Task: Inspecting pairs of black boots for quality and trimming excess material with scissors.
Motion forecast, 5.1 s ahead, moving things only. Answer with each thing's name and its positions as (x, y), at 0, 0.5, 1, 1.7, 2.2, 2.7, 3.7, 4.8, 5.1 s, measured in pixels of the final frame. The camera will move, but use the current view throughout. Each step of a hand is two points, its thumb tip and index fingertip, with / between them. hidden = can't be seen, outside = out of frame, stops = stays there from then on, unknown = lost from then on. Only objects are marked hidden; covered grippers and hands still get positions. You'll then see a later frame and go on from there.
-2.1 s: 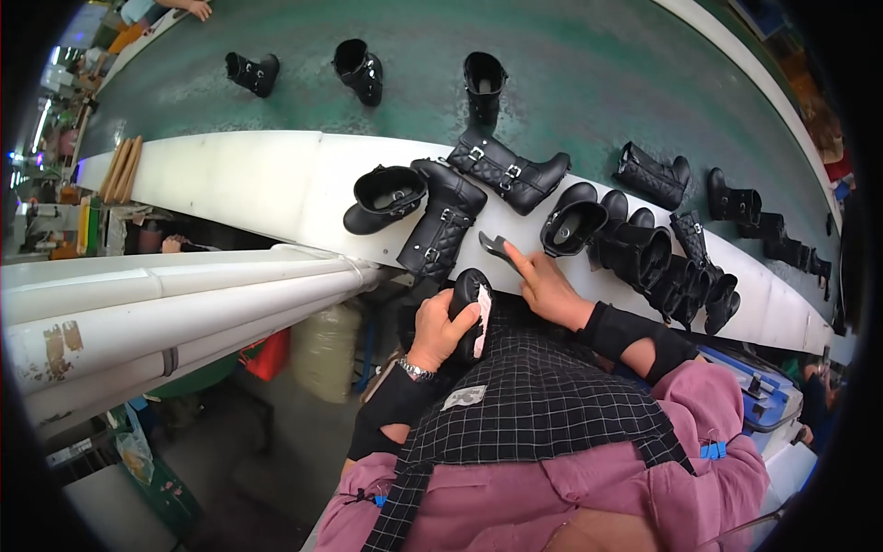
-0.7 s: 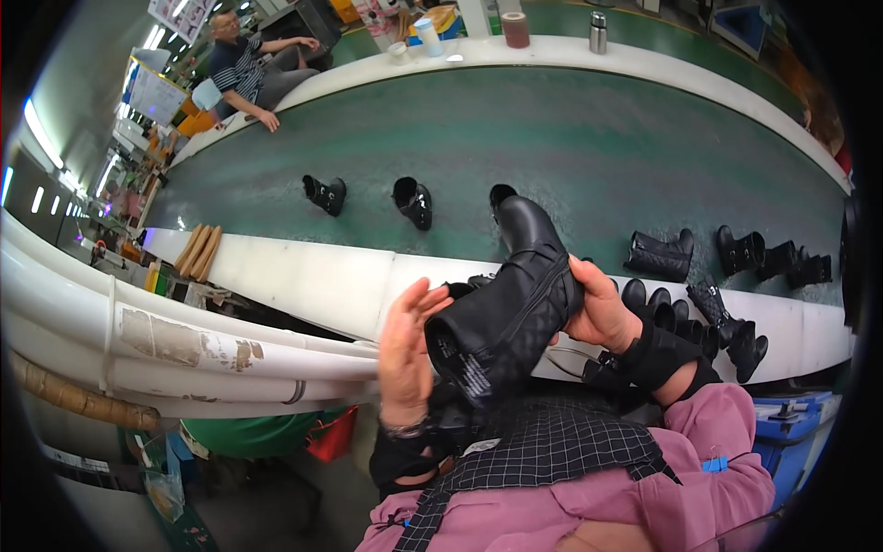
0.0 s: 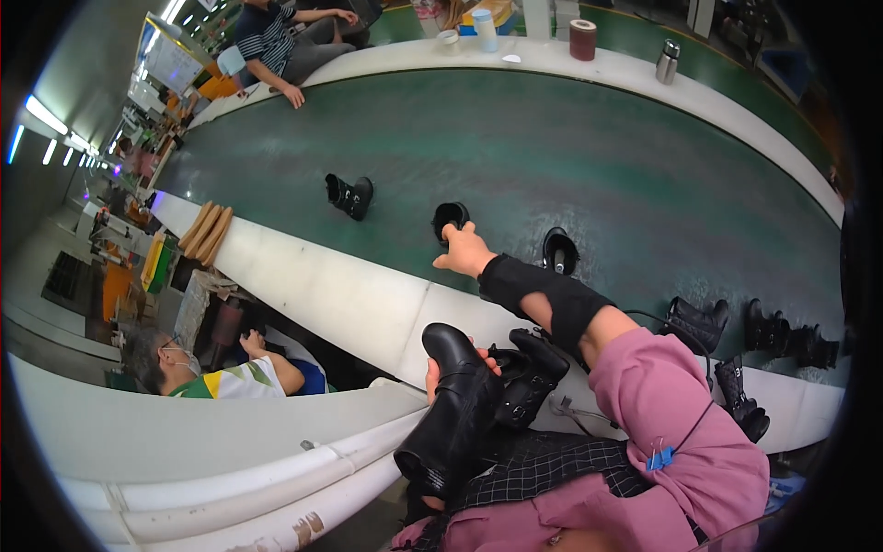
black quilted buckle boot: (450, 411) (463, 391) (517, 404) (600, 401) (559, 289) (571, 289) (574, 295) (575, 293) (499, 332)
black quilted buckle boot: (451, 222) (519, 260) (580, 383) (651, 412) (632, 317) (646, 293) (641, 295) (648, 291) (593, 350)
left hand: (417, 358)/(474, 342) (440, 358)/(479, 323) (534, 369)/(570, 338) (571, 353)/(605, 356) (525, 341)/(540, 320) (537, 343)/(549, 322) (543, 343)/(556, 323) (543, 343)/(557, 315) (544, 374)/(567, 351)
right hand: (442, 260)/(449, 236) (566, 287)/(592, 283) (652, 461)/(667, 417) (662, 363)/(636, 354) (680, 339)/(649, 326) (678, 334)/(648, 320) (666, 336)/(641, 321) (669, 340)/(639, 320) (647, 363)/(611, 339)

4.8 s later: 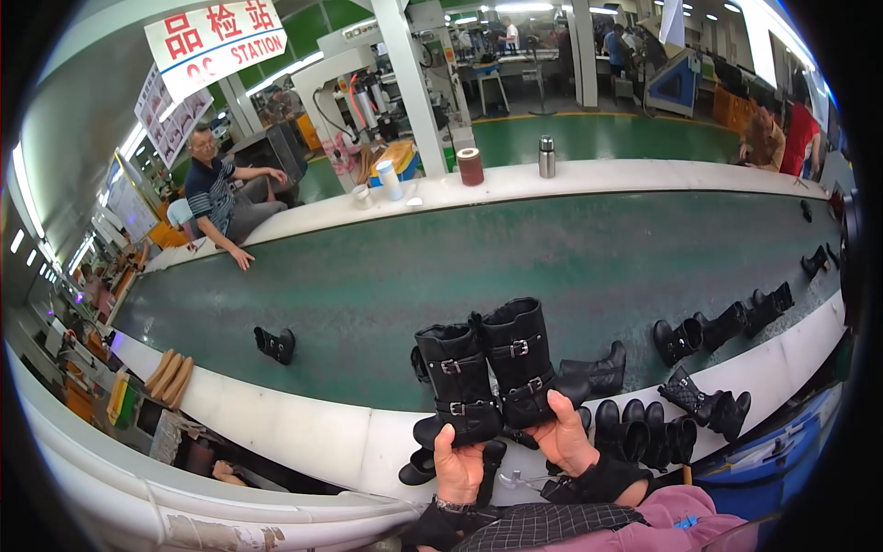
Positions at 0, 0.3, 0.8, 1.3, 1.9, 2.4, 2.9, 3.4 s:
black quilted buckle boot: (458, 384) (420, 430) (422, 405) (337, 365) (349, 370) stops
black quilted buckle boot: (521, 364) (498, 423) (454, 368) (326, 341) (367, 348) stops
black quilted buckle boot: (419, 363) (419, 363) (419, 363) (419, 363) (419, 363) (407, 399) (441, 469) (462, 469)
left hand: (445, 426)/(457, 404) (476, 457)/(483, 432) (393, 434)/(412, 402) (384, 446)/(386, 431) (396, 446)/(400, 432) (387, 423)/(408, 408) (441, 443)/(464, 432) (456, 431)/(488, 430)
right hand: (552, 392)/(526, 387) (535, 415)/(507, 409) (458, 443)/(435, 363) (340, 353)/(337, 343) (401, 389)/(405, 369) (435, 441)/(436, 421) (572, 462)/(580, 457) (621, 433)/(625, 426)

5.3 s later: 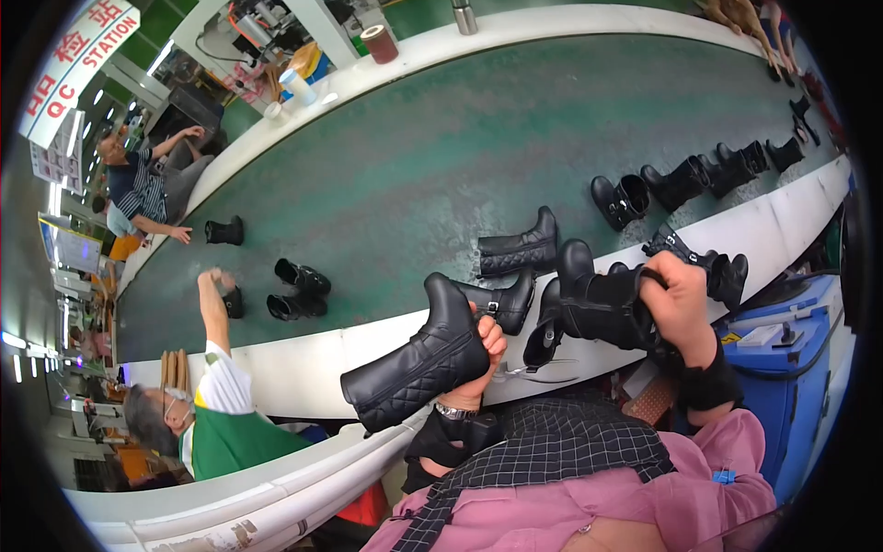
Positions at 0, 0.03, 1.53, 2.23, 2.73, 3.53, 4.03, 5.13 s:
black quilted buckle boot: (421, 356) (423, 356) (512, 434) (511, 434) (519, 414) (525, 411) (521, 412) (516, 414)
metal pliers: (531, 371) (531, 371) (531, 371) (531, 371) (541, 370) (524, 386) (527, 398) (528, 400)
left hand: (455, 321)/(470, 305) (456, 323)/(472, 306) (484, 426)/(506, 421) (528, 428)/(516, 415) (528, 404)/(527, 398) (537, 406)/(536, 403) (535, 408)/(535, 405) (528, 408)/(530, 403)
right hand: (644, 281)/(644, 279) (651, 276)/(650, 276) (534, 386)/(516, 377) (517, 408)/(521, 401) (534, 372)/(538, 360) (555, 412)/(530, 390) stops

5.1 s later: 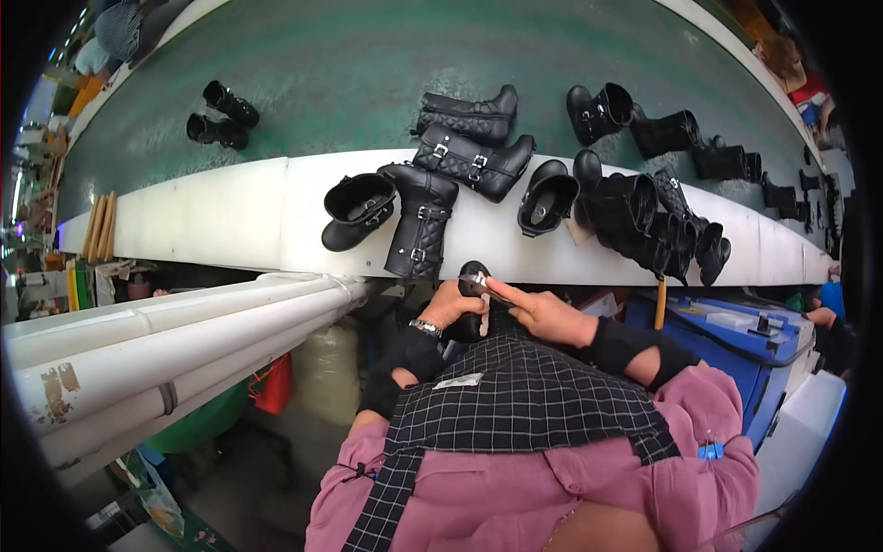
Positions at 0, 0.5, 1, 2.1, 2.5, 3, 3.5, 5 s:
black quilted buckle boot: (472, 301) (464, 316) (450, 323) (477, 316) (465, 259) (437, 264) (335, 235) (449, 192)
black quilted buckle boot: (615, 197) (615, 197) (615, 197) (615, 197) (615, 197) (615, 197) hidden (659, 128)
metal pliers: (491, 287) (494, 245) (483, 235) (492, 247) stops
left hand: (482, 302)/(484, 297) (467, 303)/(458, 296) (456, 306)/(443, 304) (470, 276)/(465, 289) (466, 235)/(452, 209) (447, 181)/(489, 173) (312, 164)/(380, 147) (433, 106)/(485, 100)
right hand: (514, 309)/(488, 272) (513, 275)/(502, 236) (500, 260)/(499, 226) (498, 271)/(473, 286) (496, 240)/(464, 212) (534, 151)/(467, 179) (483, 78)/(495, 101) (688, 159)/(692, 154)

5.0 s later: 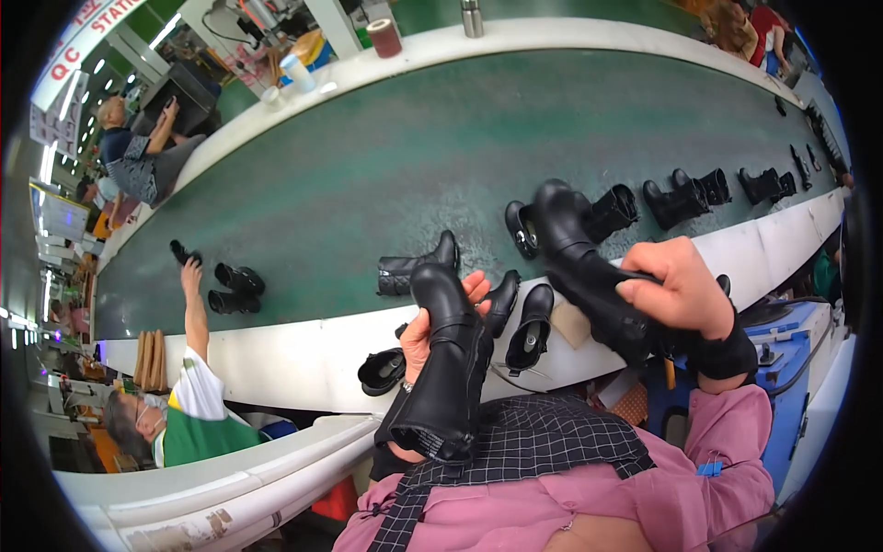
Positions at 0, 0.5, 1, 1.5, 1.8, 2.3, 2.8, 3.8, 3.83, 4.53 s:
black quilted buckle boot: (444, 366) (385, 419) (389, 417) (372, 290) (371, 286) (374, 281) (376, 278) (374, 270) (374, 270) (366, 263)
black quilted buckle boot: (596, 276) (483, 366) (494, 367) (455, 242) (458, 238) (465, 239) (467, 239) (466, 231) stops
left hand: (417, 306)/(460, 278) (386, 336)/(446, 307) (371, 333)/(424, 311) (376, 326)/(390, 303) (382, 324)/(398, 300) unknown
right hand: (625, 295)/(632, 284) (509, 350)/(489, 334) (505, 308)/(475, 312) (515, 254)/(482, 257) (506, 265)/(484, 267) (506, 268)/(486, 271) (507, 270)/(484, 270) (508, 264)/(484, 264) (509, 265)/(484, 264) (502, 270)/(479, 268)

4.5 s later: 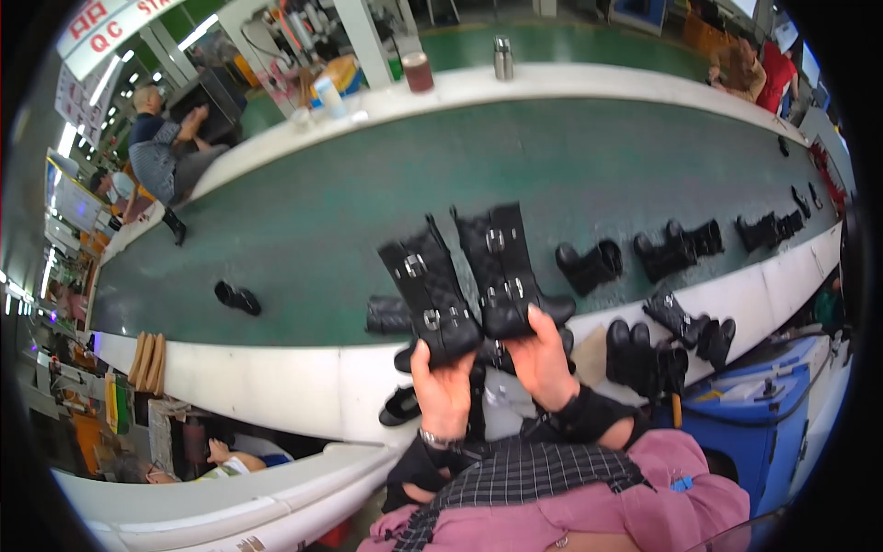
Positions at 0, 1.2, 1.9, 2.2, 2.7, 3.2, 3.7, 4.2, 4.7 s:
black quilted buckle boot: (432, 293) (299, 359) (353, 387) (375, 385) stops
black quilted buckle boot: (502, 272) (541, 285) (615, 298) (621, 318) (606, 345) (586, 336) (603, 319) (668, 321) (587, 361)
black quilted buckle boot: (389, 315) (389, 315) (389, 315) (389, 315) (390, 314) (399, 294) (551, 239) (595, 344) (560, 403)
left hand: (419, 344)/(436, 323) (316, 341)/(330, 324) (325, 397)/(334, 397) (267, 375)/(266, 374) (364, 322)/(358, 321) (368, 294)/(359, 286) (401, 253)/(403, 242) (476, 434)/(480, 327) (498, 335)/(545, 320)
right hand: (534, 309)/(512, 306) (577, 293)/(532, 300) (620, 276)/(557, 282) (616, 288)/(554, 295) (589, 314)/(556, 310) (589, 308)/(552, 310) (593, 301)/(555, 283) (641, 285)/(601, 268) (602, 322)/(558, 326)

